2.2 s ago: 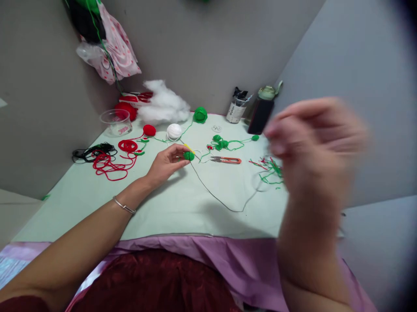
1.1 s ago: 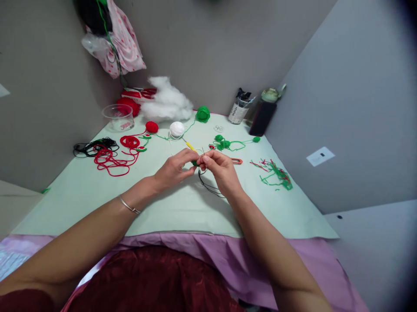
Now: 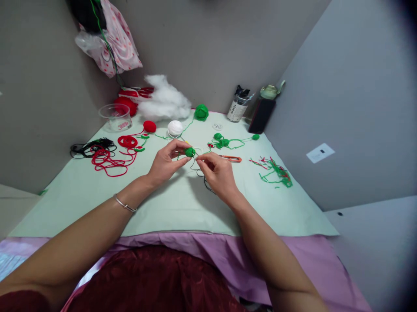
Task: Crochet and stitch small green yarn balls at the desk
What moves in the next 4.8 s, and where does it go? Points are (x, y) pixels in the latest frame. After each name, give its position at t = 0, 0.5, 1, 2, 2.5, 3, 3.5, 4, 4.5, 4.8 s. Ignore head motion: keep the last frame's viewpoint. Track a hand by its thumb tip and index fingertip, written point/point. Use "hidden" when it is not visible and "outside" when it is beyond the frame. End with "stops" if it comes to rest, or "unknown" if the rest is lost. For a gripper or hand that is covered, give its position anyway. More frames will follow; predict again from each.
small green crocheted ball: (190, 153) (191, 154) (192, 158) (192, 164) (191, 154) (192, 154) (193, 155) (195, 157) (197, 161) (194, 165)
black yarn strand with needle: (203, 176) (199, 174) (208, 183) (208, 178) (208, 176) (205, 176) (206, 177) (208, 176) stops
left hand: (192, 158)/(190, 149) (196, 159)/(187, 152) (194, 162)/(193, 157) (191, 168)/(195, 163) (192, 157)/(190, 148) (193, 158)/(191, 148) (194, 160)/(191, 149) (195, 162)/(193, 151) (196, 159)/(193, 156) (196, 154)/(189, 157)

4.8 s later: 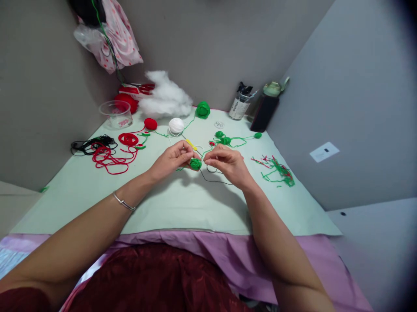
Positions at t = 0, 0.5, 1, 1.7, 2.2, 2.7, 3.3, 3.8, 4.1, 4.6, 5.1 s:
small green crocheted ball: (195, 164) (198, 162) (198, 156) (199, 159) (194, 164) (197, 161) (176, 169) (186, 165) (187, 166) (198, 161) (200, 156)
black yarn strand with needle: (212, 177) (213, 177) (212, 176) (212, 177) (211, 180) (214, 179) (206, 190) (204, 190) (193, 190) (206, 190) (207, 190)
left hand: (198, 152)/(191, 155) (198, 165)/(186, 160) (197, 162)/(178, 158) (197, 159)/(204, 158) (198, 154)/(201, 160) (194, 150)/(196, 158) (193, 145)/(184, 156) (188, 142)/(185, 153) (190, 144)/(191, 151) (188, 142)/(183, 144) (201, 163)/(201, 151)
right hand: (204, 160)/(204, 162) (205, 159)/(206, 161) (205, 161)/(203, 161) (206, 162)/(204, 162) (203, 165)/(201, 165) (207, 161)/(206, 161) (202, 174)/(200, 174) (205, 156)/(198, 156) (187, 171)/(189, 165) (203, 160)/(197, 162) (204, 156)/(198, 160)

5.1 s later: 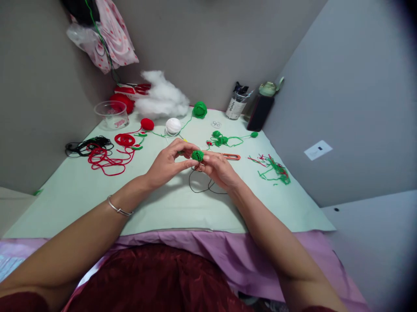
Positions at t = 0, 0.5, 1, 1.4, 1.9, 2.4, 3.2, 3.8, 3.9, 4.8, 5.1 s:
small green crocheted ball: (197, 156) (194, 154) (193, 155) (194, 157) (197, 159) (197, 159) (188, 156) (185, 154) (187, 155) (190, 157) (192, 157)
black yarn strand with needle: (205, 189) (208, 185) (208, 186) (207, 186) (208, 185) (207, 185) (197, 168) (205, 174) (206, 175) (213, 180) (215, 181)
left hand: (199, 162)/(199, 151) (196, 161)/(197, 149) (194, 161)/(199, 149) (194, 162)/(201, 152) (198, 166)/(203, 154) (199, 166)/(198, 155) (191, 161)/(188, 154) (187, 160)/(186, 151) (190, 161)/(190, 152) (193, 164)/(197, 155) (196, 165)/(200, 155)
right hand: (201, 156)/(196, 160) (213, 148)/(210, 144) (212, 150)/(204, 151) (211, 152)/(203, 155) (206, 154)/(201, 156) (207, 155)/(202, 155) (241, 151)/(231, 156) unknown

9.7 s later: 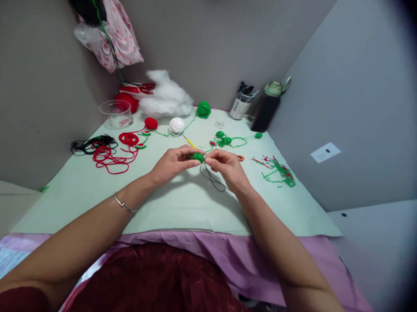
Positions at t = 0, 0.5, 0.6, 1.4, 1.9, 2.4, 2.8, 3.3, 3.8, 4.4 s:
small green crocheted ball: (198, 158) (196, 155) (196, 156) (182, 151) (185, 150) (188, 148) (193, 154) (195, 158) (193, 157) (191, 154)
black yarn strand with needle: (214, 180) (208, 176) (205, 175) (212, 176) (215, 177) (215, 177) (213, 176) (217, 180) stops
orange thread snips: (240, 158) (240, 158) (240, 158) (240, 158) (226, 156) (231, 147) (212, 155) (221, 156) (225, 156) (210, 160)
left hand: (202, 163)/(205, 155) (202, 161)/(202, 154) (201, 162)/(202, 156) (185, 156)/(187, 151) (189, 155)/(189, 148) (193, 152)/(193, 146) (197, 154)/(195, 151) (197, 153)/(201, 154) (192, 156)/(197, 153) (191, 157)/(198, 142)

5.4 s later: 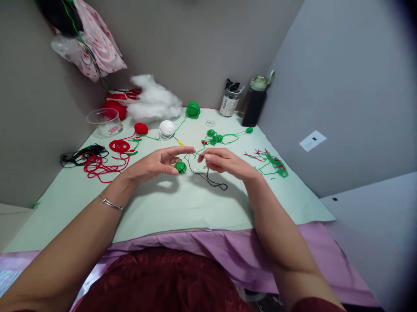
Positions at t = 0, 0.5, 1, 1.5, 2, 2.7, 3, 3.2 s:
small green crocheted ball: (180, 167) (177, 162) (158, 144) (157, 138) stops
black yarn strand with needle: (207, 179) (197, 174) (205, 176) (199, 156) (219, 142) (221, 141) (220, 142) (212, 155)
orange thread snips: (207, 159) (223, 153) stops
left hand: (180, 172)/(193, 149) (177, 162)/(187, 148) (164, 150)/(165, 142) (191, 159)/(194, 165) (172, 151)/(171, 154) (160, 146)/(160, 149) (157, 145)/(157, 148) (175, 155)/(174, 156)
right hand: (204, 156)/(201, 164) (200, 168)/(199, 171) (212, 151)/(211, 150) (229, 130)/(230, 132) (274, 126)/(278, 129) (288, 132)/(291, 134) (290, 136)/(295, 135) (257, 127)/(260, 130)

